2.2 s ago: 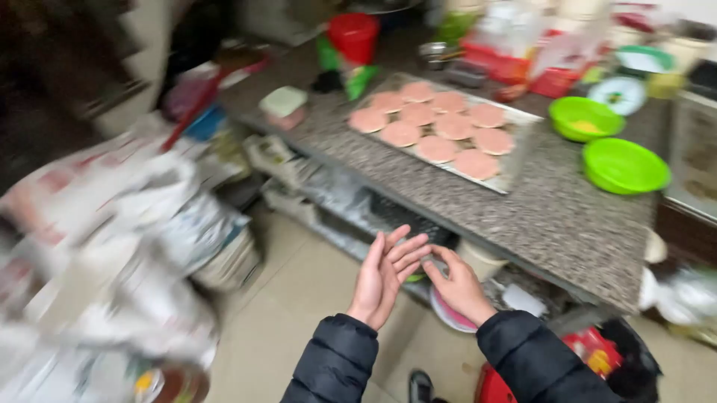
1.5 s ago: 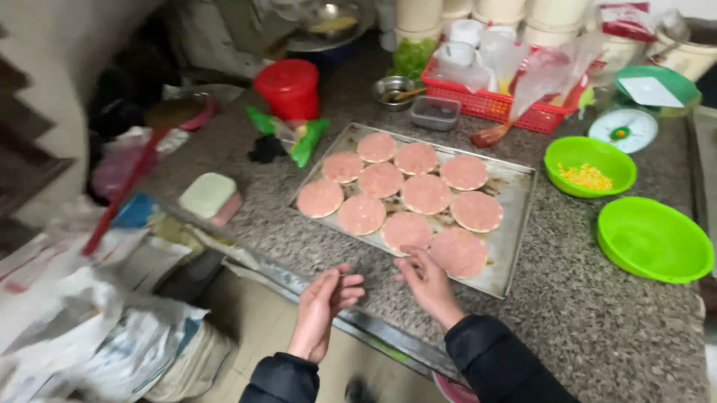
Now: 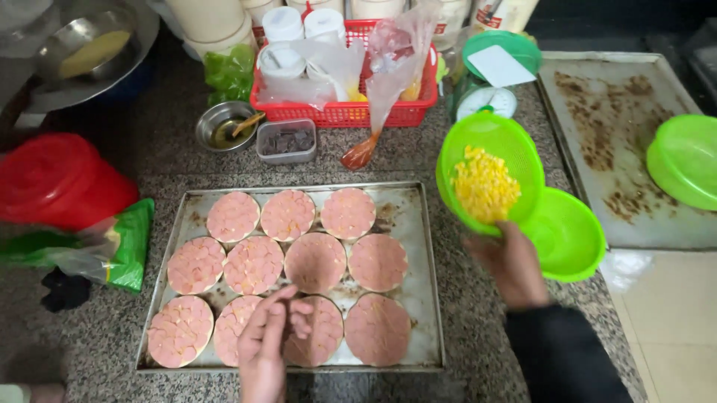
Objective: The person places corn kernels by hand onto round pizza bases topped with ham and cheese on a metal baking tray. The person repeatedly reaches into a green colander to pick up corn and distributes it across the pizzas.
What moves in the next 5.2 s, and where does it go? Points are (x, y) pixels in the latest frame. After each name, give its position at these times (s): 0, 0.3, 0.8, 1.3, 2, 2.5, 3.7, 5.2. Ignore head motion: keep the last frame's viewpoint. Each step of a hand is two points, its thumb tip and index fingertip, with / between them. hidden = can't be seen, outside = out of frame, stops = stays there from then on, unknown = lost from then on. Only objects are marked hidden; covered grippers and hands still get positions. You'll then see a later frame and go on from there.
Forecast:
green colander with corn: (490, 174) (513, 312) (517, 342) (514, 314) stops
left hand: (278, 307)/(295, 289) (354, 331)/(365, 315) (473, 373)/(460, 340) (398, 361)/(392, 334) outside unknown
right hand: (497, 225)/(483, 216) (544, 362)/(537, 353) outside/(520, 390) (459, 334)/(447, 335) outside unknown

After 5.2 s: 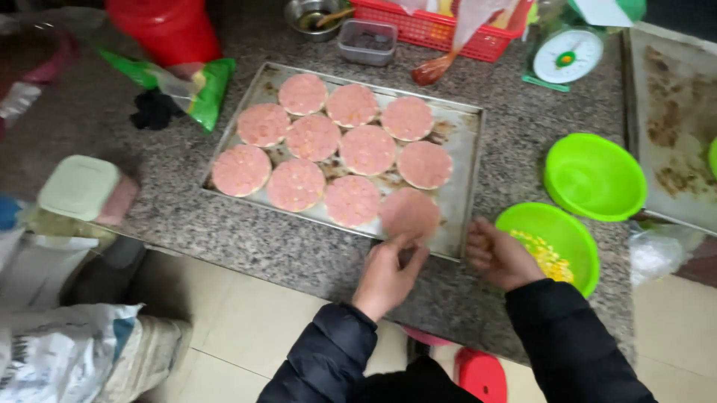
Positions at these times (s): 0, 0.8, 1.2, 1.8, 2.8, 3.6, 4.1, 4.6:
handful of corn kernels: (479, 246) (343, 180) (315, 122) (314, 98) (312, 96) (317, 101) (316, 100) (315, 109)
left hand: (426, 253)/(422, 241) (339, 180)/(333, 171) (302, 117)/(308, 116) (296, 82)/(302, 84) (307, 81)/(310, 76) (302, 86)/(305, 86) (303, 76)/(305, 80) (295, 89)/(299, 91)
right hand: (477, 222)/(473, 234) (332, 163)/(331, 170) (302, 107)/(302, 115) (314, 94)/(314, 101) (307, 78)/(307, 87) (313, 96)/(316, 96) (307, 85)/(309, 90) (324, 105)/(324, 105)

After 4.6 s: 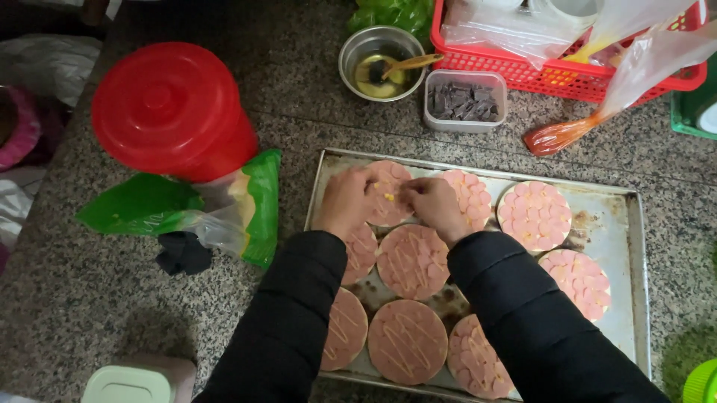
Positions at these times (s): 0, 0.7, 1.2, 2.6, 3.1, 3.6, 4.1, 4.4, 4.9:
left hand: (374, 187)/(376, 184) (398, 193)/(397, 191) (375, 193)/(377, 194) (398, 200)/(396, 197) (377, 195)/(367, 204) (397, 195)/(399, 183) (389, 184)/(393, 179) (379, 188)/(383, 179) (406, 181)/(406, 175)
right hand: (406, 194)/(402, 188) (395, 191)/(390, 187) (400, 178)/(394, 185) (395, 184)/(394, 192) (396, 200)/(394, 197) (399, 186)/(393, 184) (403, 186)/(402, 189) (407, 191)/(407, 188) (397, 184)/(397, 188)

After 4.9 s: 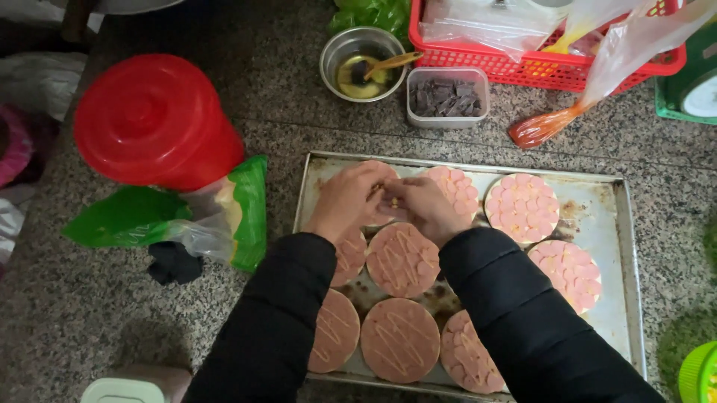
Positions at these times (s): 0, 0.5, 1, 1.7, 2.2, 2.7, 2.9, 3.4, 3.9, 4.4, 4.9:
handful of corn kernels: (391, 201) (373, 197) (374, 198) (376, 200) (383, 196) (389, 192) (391, 191) (371, 188) stops
left hand: (390, 181)/(391, 174) (368, 178)/(359, 177) (401, 200)/(395, 197) (379, 176)/(378, 174) (400, 204)/(397, 203) (381, 193)/(381, 185) (391, 200)/(392, 188) (404, 204)/(405, 207) (383, 190)/(386, 183) (434, 246)/(434, 233) (554, 345)/(550, 331)
right hand: (383, 184)/(383, 188) (401, 192)/(396, 184) (393, 190)/(389, 182) (407, 195)/(397, 190) (398, 192)/(389, 184) (422, 187)/(409, 187) (430, 181)/(408, 185) (422, 173)/(392, 176) (432, 183)/(416, 184) (587, 291)/(566, 282) (715, 399)/outside

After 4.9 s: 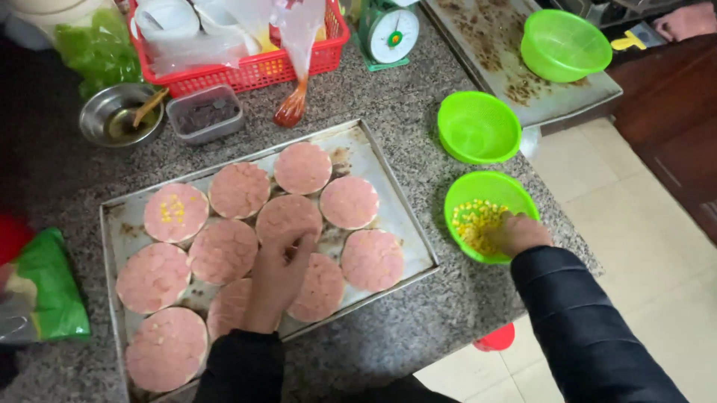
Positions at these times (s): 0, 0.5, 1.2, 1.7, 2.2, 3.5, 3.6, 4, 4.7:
handful of corn kernels: hidden hidden (430, 210) (240, 271) (206, 239) (199, 224) (201, 222) (215, 209) (207, 225)
left hand: (311, 238)/(315, 233) (384, 244)/(379, 235) (372, 244)/(370, 235) (231, 266)/(229, 262) (185, 233)/(184, 237) (184, 213)/(189, 212) (187, 214)/(191, 215) (193, 204)/(192, 202) (178, 207)/(183, 214)
right hand: (486, 230)/(505, 222) (471, 207)/(473, 210) (423, 191)/(420, 202) (215, 252)/(223, 260) (183, 230)/(189, 234) (182, 213)/(192, 214) (185, 212)/(193, 213) (209, 211)/(212, 204) (184, 213)/(187, 214)

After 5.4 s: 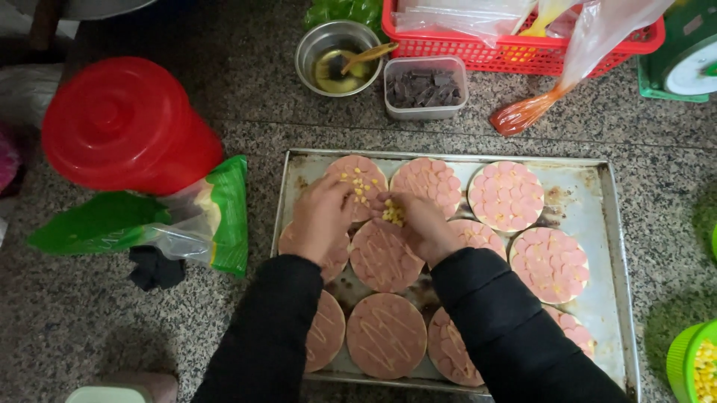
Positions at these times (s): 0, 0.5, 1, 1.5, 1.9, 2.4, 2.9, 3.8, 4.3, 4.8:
handful of corn kernels: (392, 212) (365, 245) (389, 223) (415, 210) (441, 198) (442, 196) (433, 194) (425, 184) (431, 190) (441, 200)
left hand: (355, 196)/(350, 199) (358, 234)/(357, 232) (352, 175)/(346, 177) (418, 219)/(418, 195) (450, 190)/(453, 185) (423, 188)/(425, 188) (415, 175)/(420, 176) (412, 190)/(424, 182) (415, 191)/(429, 180) (441, 186)/(448, 181)
right hand: (389, 194)/(378, 197) (346, 229)/(347, 222) (380, 203)/(374, 208) (411, 191)/(404, 194) (441, 184)/(435, 190) (438, 185)/(440, 182) (440, 175)/(439, 172) (435, 185)/(433, 194) (435, 180)/(429, 184) (432, 187)/(427, 187)

